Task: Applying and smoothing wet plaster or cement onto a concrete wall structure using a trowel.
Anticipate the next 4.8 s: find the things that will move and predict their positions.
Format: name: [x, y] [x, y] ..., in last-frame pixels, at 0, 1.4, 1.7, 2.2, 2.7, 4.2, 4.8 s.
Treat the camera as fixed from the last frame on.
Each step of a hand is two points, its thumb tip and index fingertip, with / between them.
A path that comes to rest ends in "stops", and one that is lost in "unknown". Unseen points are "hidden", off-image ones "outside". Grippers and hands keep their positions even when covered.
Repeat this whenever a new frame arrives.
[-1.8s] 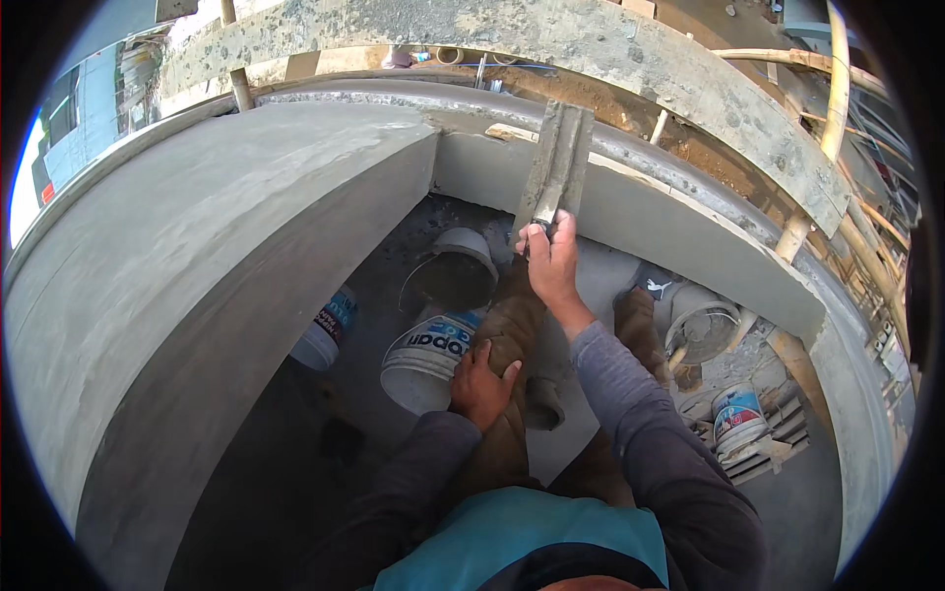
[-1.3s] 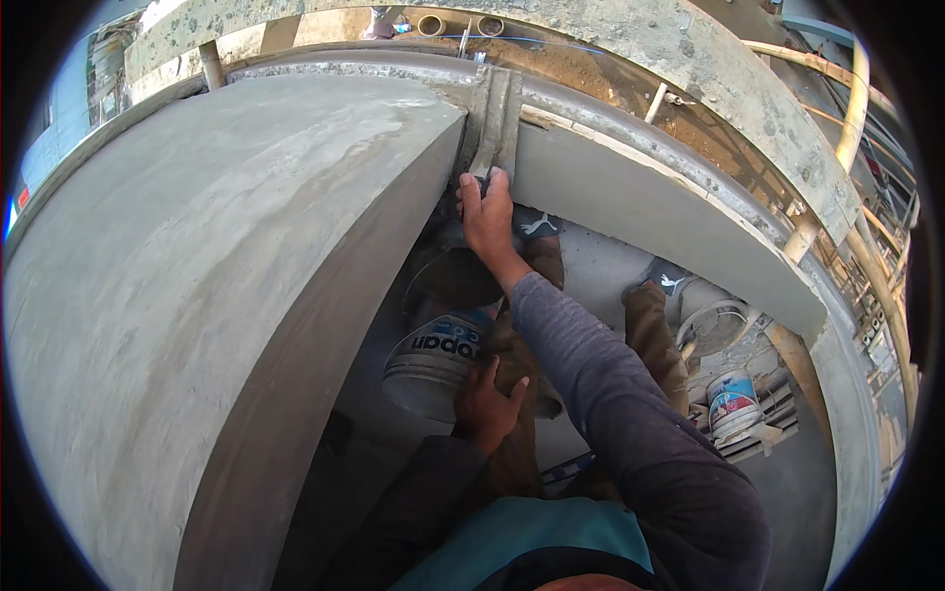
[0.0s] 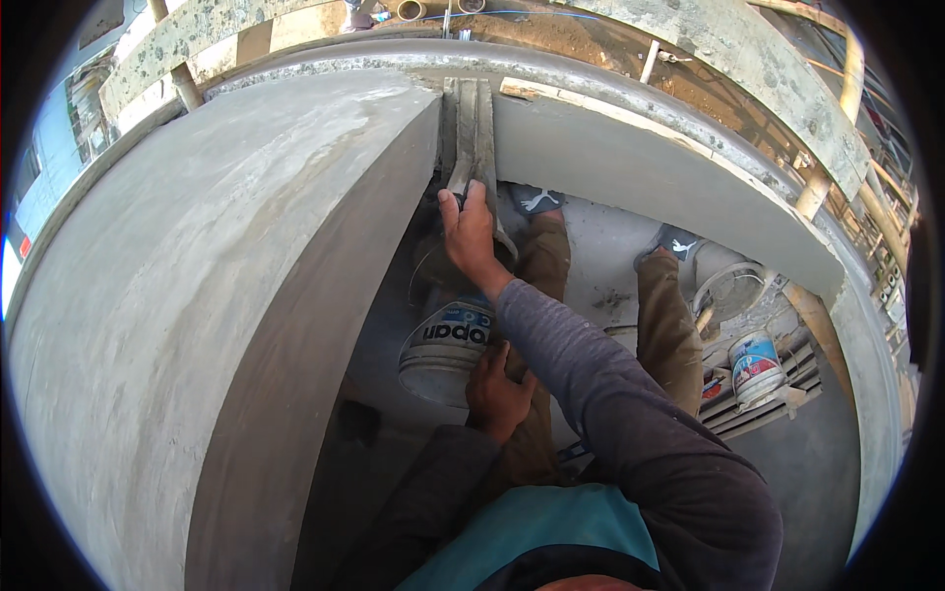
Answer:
long rectangular plastering float: [468, 151] [516, 141] [600, 180] [471, 145] [551, 159] [635, 194] [472, 151]
left hand: [525, 374]/[501, 343] [546, 368]/[518, 338] [549, 360]/[515, 336] [543, 367]/[512, 338] [548, 364]/[516, 336] [553, 356]/[518, 333] [542, 367]/[514, 341]
right hand: [442, 189]/[462, 183] [486, 176]/[500, 178] [570, 195]/[570, 202] [448, 182]/[465, 182] [517, 187]/[526, 188] [608, 211]/[609, 215] [446, 191]/[467, 185]

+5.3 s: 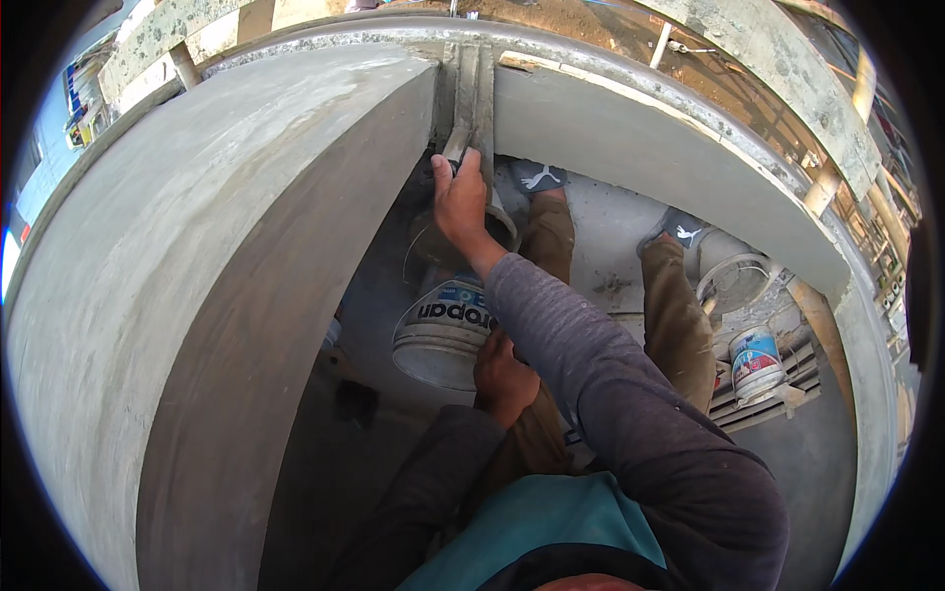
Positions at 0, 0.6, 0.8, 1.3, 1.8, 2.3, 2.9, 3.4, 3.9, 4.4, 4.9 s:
long rectangular plastering float: [465, 117] [568, 142] [486, 97] [594, 151] [646, 158] [642, 150] [749, 213] [771, 237] [779, 204] [733, 184] [659, 169]
left hand: [537, 352]/[513, 322] [545, 345]/[518, 315] [547, 349]/[516, 318] [556, 344]/[522, 317] [547, 340]/[515, 316] [552, 337]/[517, 314] [568, 336]/[528, 313] stops
right hand: [436, 154]/[457, 154] [538, 169]/[544, 172] [461, 137]/[482, 134] [568, 173]/[574, 177] [627, 183]/[632, 182] [631, 180]/[641, 179] [741, 225]/[735, 224] [761, 228]/[751, 232] [772, 201]/[763, 206] [728, 202]/[728, 207] [661, 199]/[664, 199]

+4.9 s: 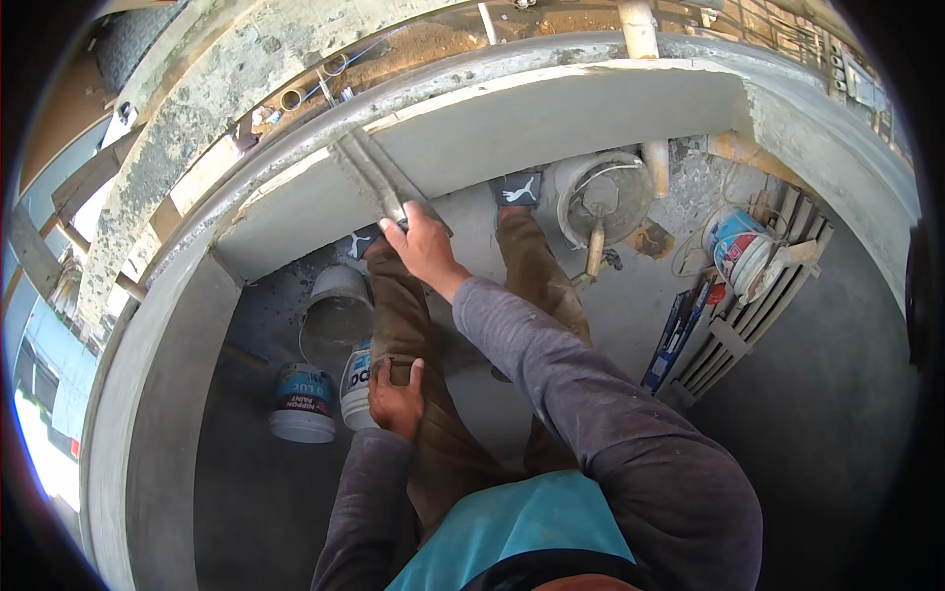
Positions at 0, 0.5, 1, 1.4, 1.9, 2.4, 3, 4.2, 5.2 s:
long rectangular plastering float: [387, 185] [643, 131] [564, 129] [682, 110] [568, 122] [690, 118] [650, 100] [655, 109] [655, 109]
pointed trowel with wooden handle: [600, 222] [600, 222] [600, 222] [600, 222] [600, 222] [600, 222] [600, 222] [598, 219] [593, 244]
left hand: [419, 359]/[385, 358] [413, 358]/[376, 357] [405, 359]/[364, 357] [399, 358]/[361, 355] [400, 354]/[358, 352] [400, 354]/[358, 354] [403, 348]/[357, 350] [397, 349]/[354, 350] [401, 341]/[355, 339]
right hand: [401, 209]/[422, 199] [638, 132]/[630, 143] [553, 160]/[570, 157] [684, 112]/[688, 124] [577, 150]/[592, 149] [692, 120]/[690, 129] [651, 128]/[664, 115] [593, 230]/[582, 235] [580, 262]/[582, 258]

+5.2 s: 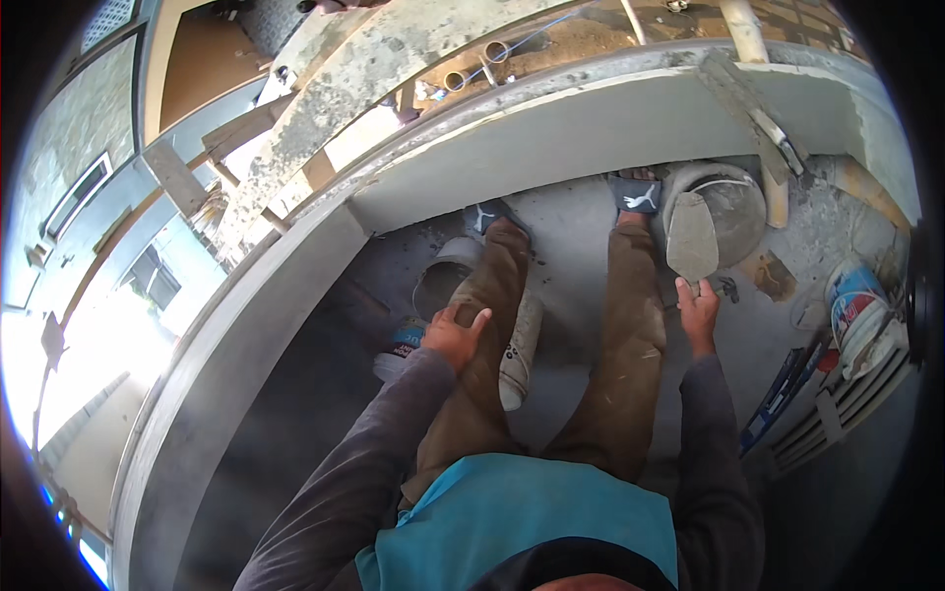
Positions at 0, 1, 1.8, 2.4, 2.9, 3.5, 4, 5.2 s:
pointed trowel with wooden handle: [692, 259] [399, 264] [379, 274] [369, 262] [361, 257] [359, 275] [367, 266] [366, 274]
left hand: [485, 311]/[450, 301] [486, 338]/[467, 325] [500, 345]/[480, 330] [497, 343]/[482, 333] [495, 341]/[477, 332] [498, 346]/[482, 330] [504, 340]/[485, 326] [496, 339]/[477, 327]
right hand: [675, 275]/[680, 272] [418, 287]/[428, 274] [392, 298]/[402, 282] [381, 292]/[392, 271] [378, 286]/[386, 262] [377, 302]/[382, 276] [382, 302]/[389, 277] [375, 304]/[388, 288]

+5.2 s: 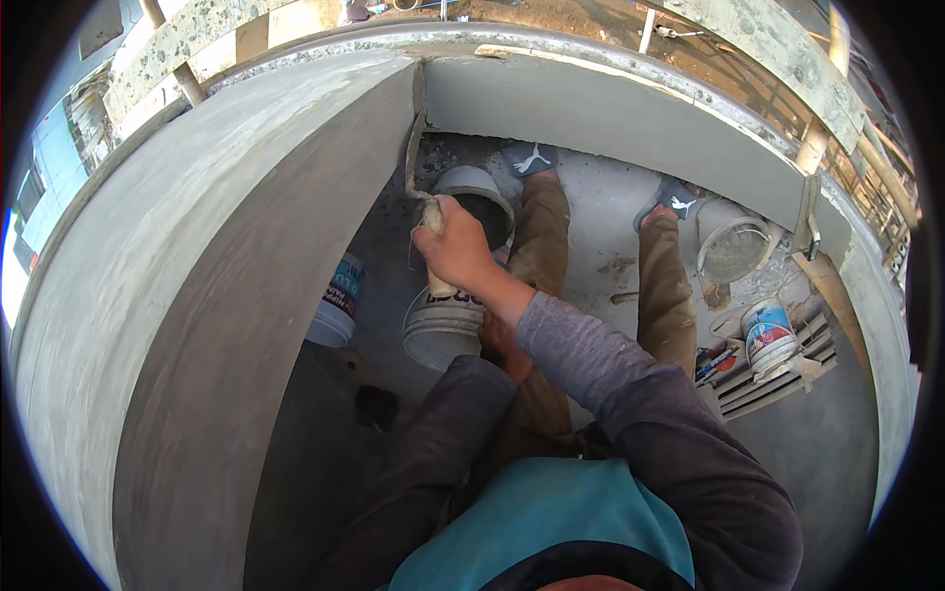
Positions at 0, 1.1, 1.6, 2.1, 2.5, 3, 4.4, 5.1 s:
pointed trowel with wooden handle: [416, 182] [515, 136] [634, 183] [608, 191] [480, 137] [462, 118] [455, 125] [445, 121]
small grey mortar bucket with wire handle: [472, 208] [472, 208] [472, 208] [459, 213] [416, 228] [394, 229] stops
left hand: [548, 307]/[520, 287] [560, 306]/[529, 281] [532, 281]/[508, 278] [421, 237]/[401, 240] [374, 249]/[382, 262] [399, 292]/[373, 294] unknown
right hand: [421, 232]/[434, 210] [511, 201]/[524, 178] [625, 245]/[633, 233] [599, 243]/[607, 232] [481, 191]/[494, 174] [456, 153]/[475, 137] [446, 157]/[466, 142] [445, 153]/[463, 138]

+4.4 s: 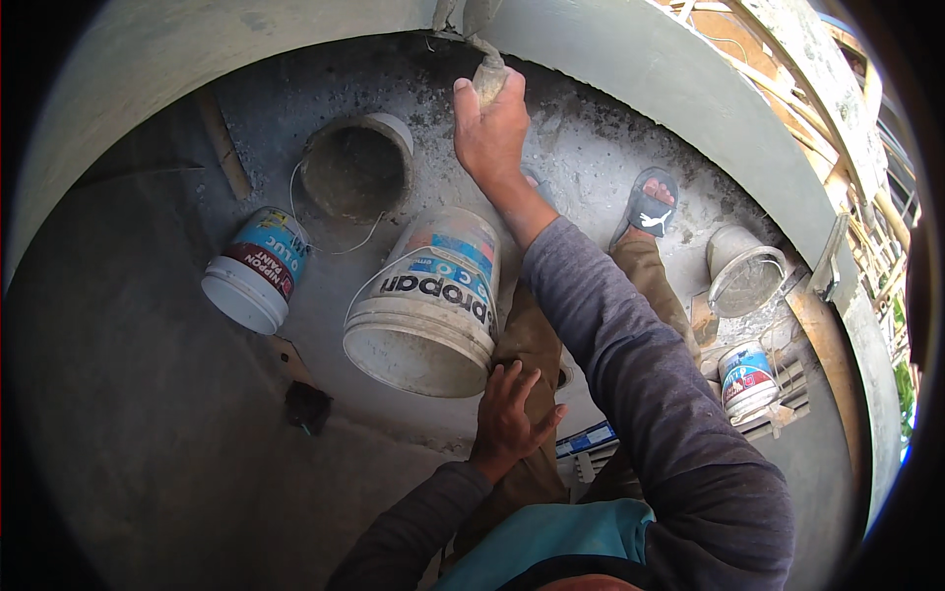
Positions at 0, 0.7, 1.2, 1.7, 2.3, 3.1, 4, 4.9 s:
pointed trowel with wooden handle: [483, 41] [468, 40] [466, 41] [473, 33] [493, 35] [478, 47] [480, 27] [513, 36]
right hand: [460, 79]/[491, 70] [456, 79]/[483, 69] [457, 85]/[484, 74] [461, 69]/[489, 59] [465, 68]/[494, 62] [455, 83]/[484, 74] [473, 45]/[504, 41] [486, 82]/[525, 51]

